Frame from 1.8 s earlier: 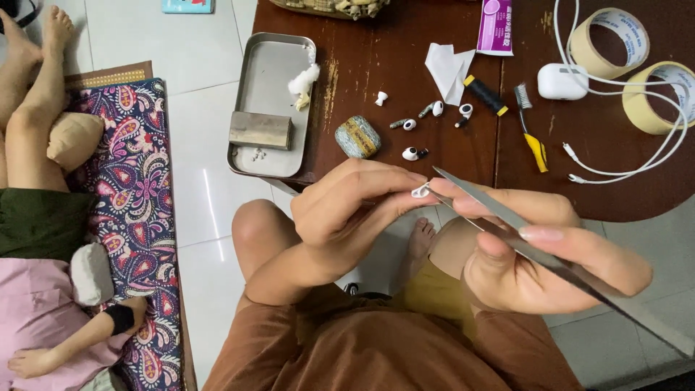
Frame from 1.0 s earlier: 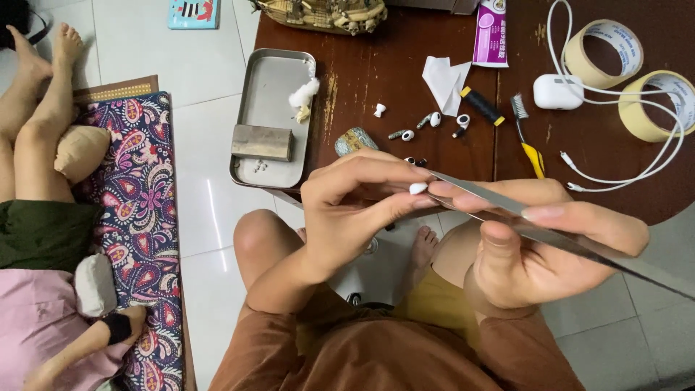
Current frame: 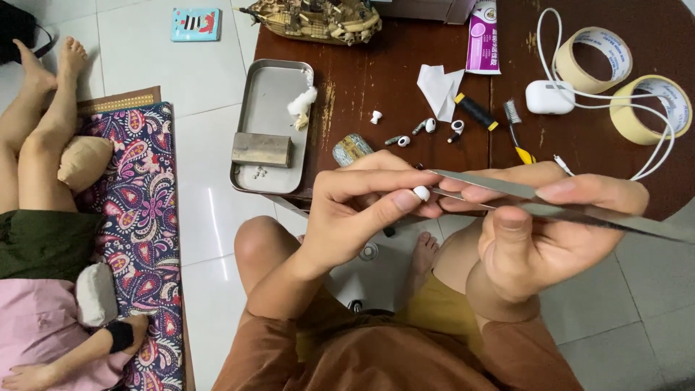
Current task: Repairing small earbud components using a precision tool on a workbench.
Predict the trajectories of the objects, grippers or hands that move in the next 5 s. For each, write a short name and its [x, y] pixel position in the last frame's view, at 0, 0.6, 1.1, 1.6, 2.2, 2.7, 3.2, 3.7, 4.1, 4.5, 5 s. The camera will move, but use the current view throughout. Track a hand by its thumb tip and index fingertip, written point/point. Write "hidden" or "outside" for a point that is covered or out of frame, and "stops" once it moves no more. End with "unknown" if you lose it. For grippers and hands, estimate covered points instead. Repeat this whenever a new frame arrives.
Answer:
long metal tweezers: [565, 210] [541, 193] [495, 163] [481, 160] [478, 158] [480, 157] [479, 156] [478, 154] [481, 156] [482, 157] [474, 155]
small white earbud shell piece: [421, 193] [416, 190] [410, 207] [408, 212] [408, 209] [412, 211] [413, 211] [415, 211] [417, 214] stops
left hand: [412, 199]/[429, 176] [404, 192]/[408, 182] [417, 217]/[400, 196] [417, 222]/[392, 199] [420, 219]/[394, 198] [421, 221]/[399, 199] [424, 218]/[399, 199] [422, 219]/[402, 198] [424, 222]/[405, 201] [425, 221]/[405, 202] [421, 228]/[401, 205]
right hand: [511, 209]/[559, 189] [494, 198]/[533, 170] [485, 173]/[491, 153] [480, 172]/[478, 149] [477, 169]/[475, 147] [482, 166]/[476, 142] [477, 167]/[475, 144] [479, 164]/[473, 142] [480, 166]/[471, 131] [479, 170]/[472, 135] [475, 169]/[465, 138]

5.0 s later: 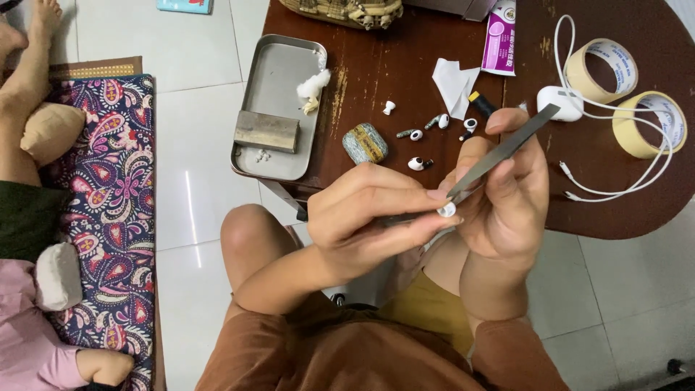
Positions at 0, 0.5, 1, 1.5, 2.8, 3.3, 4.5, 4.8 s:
long metal tweezers: [503, 151] [500, 154] [485, 149] [517, 146] [568, 288] [510, 162] [494, 154] [490, 154]
small white earbud shell piece: [446, 210] [444, 212] [444, 214] [434, 216] [441, 223] [436, 218] [450, 216] [445, 218]
left hand: [451, 222]/[435, 195] [453, 222]/[434, 195] [454, 224]/[435, 196] [450, 232]/[428, 200] [452, 239]/[436, 206] [446, 235]/[432, 204] [450, 224]/[447, 198] [445, 231]/[445, 208]
right hand: [505, 165]/[493, 133] [502, 167]/[493, 149] [495, 162]/[475, 142] [522, 157]/[508, 133] [533, 294]/[550, 259] [516, 167]/[484, 171] [503, 158]/[470, 170] [496, 159]/[468, 170]

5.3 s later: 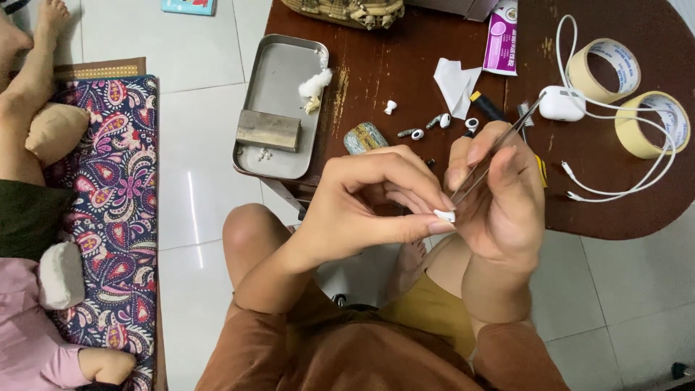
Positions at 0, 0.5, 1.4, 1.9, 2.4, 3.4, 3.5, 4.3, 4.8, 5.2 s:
long metal tweezers: [497, 149] [539, 152] [567, 254] [567, 253] [570, 254] [571, 276] [572, 275] [578, 221] stops
small white earbud shell piece: [445, 216] [447, 212] [453, 214] [453, 213] [456, 215] [451, 205] [453, 205] [453, 202] stops
left hand: [445, 231]/[444, 204] [446, 228]/[443, 204] [450, 225]/[448, 207] [452, 225]/[449, 207] [452, 227]/[449, 209] [456, 221]/[449, 196] [458, 222]/[450, 196] [456, 217]/[453, 191] [458, 212]/[452, 186] [458, 211]/[453, 187]
right hand: [505, 154]/[476, 163] [554, 156]/[526, 155] [547, 259]/[559, 242] [545, 261]/[555, 235] [549, 263]/[555, 234] [522, 267]/[533, 245] [524, 263]/[535, 244] [561, 223]/[552, 199] [563, 218]/[554, 195] [560, 216]/[554, 196]

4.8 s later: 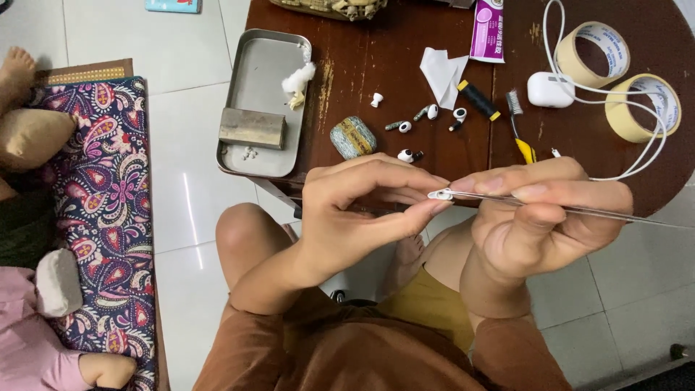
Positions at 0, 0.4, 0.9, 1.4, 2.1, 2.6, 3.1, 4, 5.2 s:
long metal tweezers: [570, 210] [570, 208] [569, 208] [575, 208] [582, 209] [657, 134] [597, 126] [308, 93] [484, 186]
small white earbud shell piece: [441, 194] [441, 193] [443, 193] [448, 193] [450, 189] [400, 166] [357, 115] hidden [294, 175]
left hand: [446, 207]/[439, 181] [446, 206]/[440, 182] [448, 203]/[443, 182] [452, 205]/[447, 180] [452, 199]/[448, 177] [401, 169]/[395, 158] [361, 120]/[348, 101] [36, 108]/[36, 112] [299, 185]/[284, 167]
right hand: [550, 211]/[542, 187] [548, 208]/[542, 187] [550, 211]/[545, 190] [561, 209]/[554, 188] [579, 212]/[569, 189] [639, 110]/[627, 120] [549, 118]/[538, 121] [258, 108]/[275, 108] [409, 165]/[413, 143]

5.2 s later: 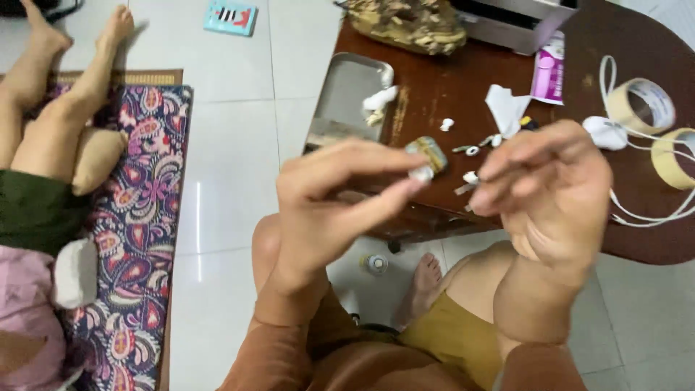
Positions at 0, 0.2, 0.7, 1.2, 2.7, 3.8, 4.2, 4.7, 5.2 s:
long metal tweezers: [587, 202] [627, 223] [681, 259] [666, 256] [666, 260] [655, 222] [683, 239] [671, 275] outside
small white earbud shell piece: [422, 174] [485, 209] [537, 203] [537, 206] [536, 209] [508, 202] [524, 211] [537, 229] [519, 230]
left hand: [422, 184]/[419, 165] [490, 218]/[484, 197] [535, 209]/[535, 190] [527, 218]/[531, 195] [536, 217]/[535, 200] [505, 203]/[501, 193] [520, 213]/[519, 199] [529, 239]/[531, 218] [526, 240]/[524, 218]
right hand: [514, 178]/[517, 159] [631, 240]/[608, 204] [640, 250]/[635, 231] [622, 243]/[612, 226] [637, 249]/[623, 237] [591, 220]/[571, 201] [646, 226]/[642, 212] [643, 281]/[655, 255] [623, 267]/[634, 241]

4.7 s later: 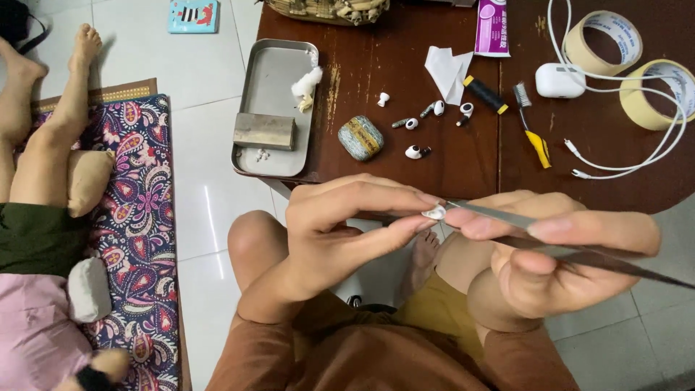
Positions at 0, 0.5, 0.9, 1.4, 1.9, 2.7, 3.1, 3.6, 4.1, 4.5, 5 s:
long metal tweezers: [567, 247] [579, 250] [549, 300] [493, 369] [515, 315] [572, 262] [557, 247] [554, 252] [556, 290] [546, 303] [549, 295]
small white earbud shell piece: [434, 212] [419, 214] [397, 272] [403, 372] [428, 304] [420, 241] [427, 228] stops
left hand: [429, 222]/[424, 201] [428, 224]/[422, 201] [407, 283]/[400, 266] [417, 384]/[409, 366] [437, 314]/[431, 297] [429, 248]/[424, 227] [432, 231]/[432, 211] [433, 236]/[432, 215] [432, 235]/[430, 216] stops
right hand: [535, 257]/[556, 226] [506, 246]/[519, 215] [520, 292]/[515, 272] [476, 368]/[469, 347] [492, 315]/[486, 290] [521, 271]/[516, 248] [511, 255]/[510, 231] [498, 256]/[498, 233] [485, 280]/[485, 255] [479, 289]/[489, 257] [484, 277]/[493, 250]

